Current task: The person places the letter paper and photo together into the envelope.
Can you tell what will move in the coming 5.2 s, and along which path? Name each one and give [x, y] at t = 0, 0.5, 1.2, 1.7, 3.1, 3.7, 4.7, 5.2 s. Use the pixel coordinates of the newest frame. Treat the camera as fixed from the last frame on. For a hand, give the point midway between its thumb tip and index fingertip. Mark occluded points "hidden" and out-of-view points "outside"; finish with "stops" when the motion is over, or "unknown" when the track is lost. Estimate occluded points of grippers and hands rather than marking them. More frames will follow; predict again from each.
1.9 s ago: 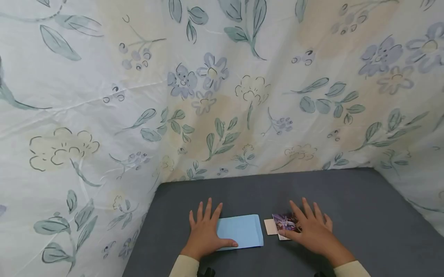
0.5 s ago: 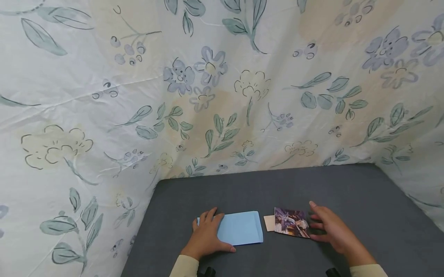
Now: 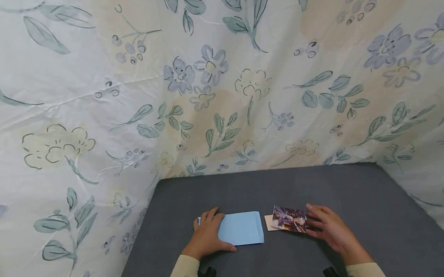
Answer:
colorful photo: [290, 219] [287, 220] [285, 219] [284, 220] [274, 225] [273, 228] [269, 231] [267, 231]
right hand: [311, 205] [306, 212] [301, 216] [300, 216] [289, 220] [287, 222] [281, 226] [278, 225]

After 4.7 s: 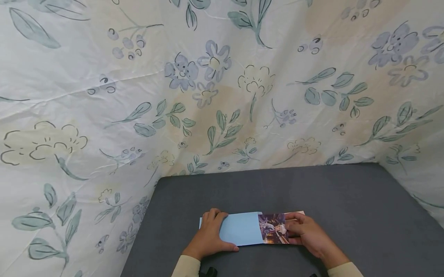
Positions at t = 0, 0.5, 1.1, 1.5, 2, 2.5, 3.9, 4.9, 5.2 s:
colorful photo: [273, 229] [270, 228] [270, 227] [269, 227] [267, 230] [265, 227] [261, 232] [262, 227] [261, 227]
right hand: [284, 223] [282, 222] [280, 222] [279, 222] [276, 225] [273, 222] [267, 226] [266, 222] [265, 222]

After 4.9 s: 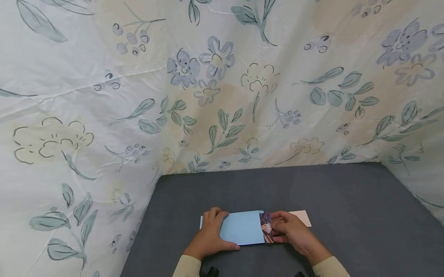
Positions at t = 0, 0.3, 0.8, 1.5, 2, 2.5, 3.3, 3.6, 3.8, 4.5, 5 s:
right hand: [271, 223] [270, 223] [267, 225] [262, 225] [261, 224] [258, 225] [260, 223] [266, 218] [272, 216] [285, 216] [299, 214]

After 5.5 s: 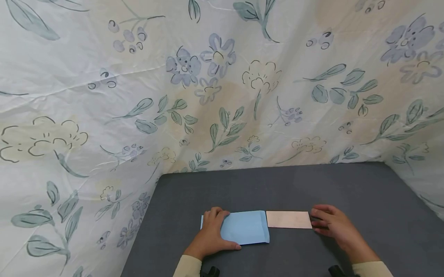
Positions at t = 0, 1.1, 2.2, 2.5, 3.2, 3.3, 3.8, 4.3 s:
right hand: [316, 208] [311, 211] [309, 217] [307, 218] [303, 223] [303, 224] [303, 223] [298, 222]

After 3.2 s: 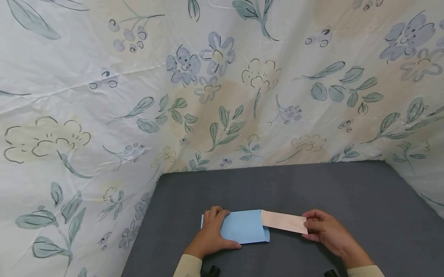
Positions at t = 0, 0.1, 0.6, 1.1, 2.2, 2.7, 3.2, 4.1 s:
pale pink folded letter paper: [284, 222] [284, 223] [285, 223] [282, 223] [279, 224] [277, 226] [277, 225] [274, 224]
right hand: [303, 222] [303, 222] [303, 222] [299, 220] [292, 220] [291, 222] [288, 220] [284, 220]

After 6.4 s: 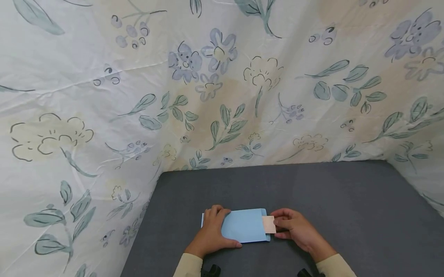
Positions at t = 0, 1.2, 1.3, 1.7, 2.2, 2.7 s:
right hand: [273, 220] [266, 219] [266, 219] [264, 220] [266, 219] [277, 218]

